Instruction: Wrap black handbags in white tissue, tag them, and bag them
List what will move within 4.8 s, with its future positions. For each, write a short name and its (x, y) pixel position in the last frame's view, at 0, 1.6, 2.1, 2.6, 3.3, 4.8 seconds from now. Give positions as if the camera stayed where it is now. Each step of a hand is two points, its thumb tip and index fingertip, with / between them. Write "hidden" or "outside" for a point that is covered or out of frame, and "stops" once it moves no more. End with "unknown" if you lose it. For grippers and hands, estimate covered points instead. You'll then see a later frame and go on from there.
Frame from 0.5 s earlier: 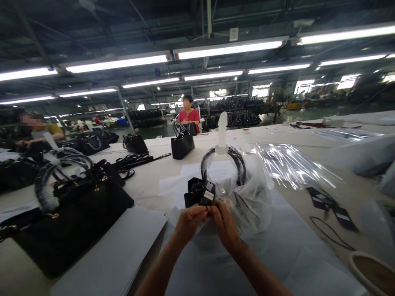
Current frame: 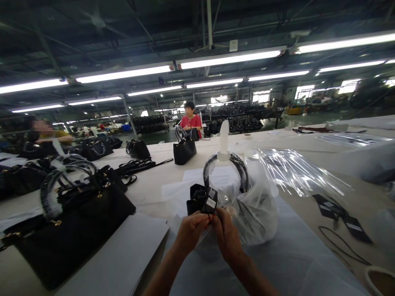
black handbag with wrapped handles: (226, 202) (220, 209) (228, 209) (244, 234) (242, 220) hidden
white tissue wrapping sheet: (253, 212) (247, 211) (236, 207) (253, 213) (250, 196) hidden
black hang tag with cord: (211, 201) (213, 246) (213, 246) (213, 246) hidden hidden
left hand: (207, 218)/(212, 222) (210, 211)/(199, 193) (261, 187)/(248, 180) (245, 245)/(251, 248) (237, 221)/(249, 220) unknown
right hand: (217, 218)/(214, 210) (240, 242)/(235, 247) (220, 234)/(222, 235) unknown

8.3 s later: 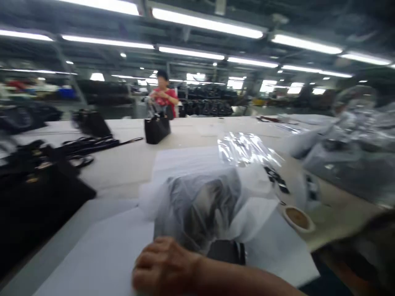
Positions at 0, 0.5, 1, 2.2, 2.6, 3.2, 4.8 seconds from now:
stiff white paper sheet: hidden hidden (110, 262) (78, 259) (145, 248) (225, 211) hidden
right hand: (133, 288)/(141, 285) (294, 212)/(296, 210) (269, 215)/(272, 221) (107, 237)/(99, 246) (190, 200)/(191, 196) (243, 167)/(233, 167) (234, 166)/(231, 163)

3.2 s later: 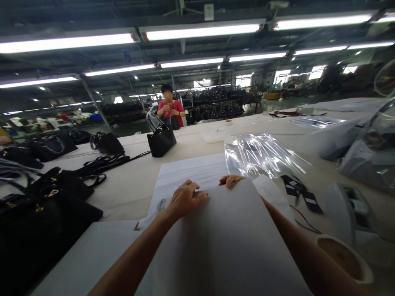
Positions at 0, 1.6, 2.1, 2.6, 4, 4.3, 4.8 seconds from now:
stiff white paper sheet: (222, 247) hidden hidden hidden (206, 201) stops
clear plastic bag: (262, 155) (262, 155) (258, 154) (258, 156) (211, 158) stops
right hand: (237, 192)/(228, 188) (241, 177)/(238, 174) (253, 178)/(246, 169) (239, 163)/(240, 165) (210, 163)/(219, 167) (211, 165)/(219, 169) (211, 167)/(219, 170)

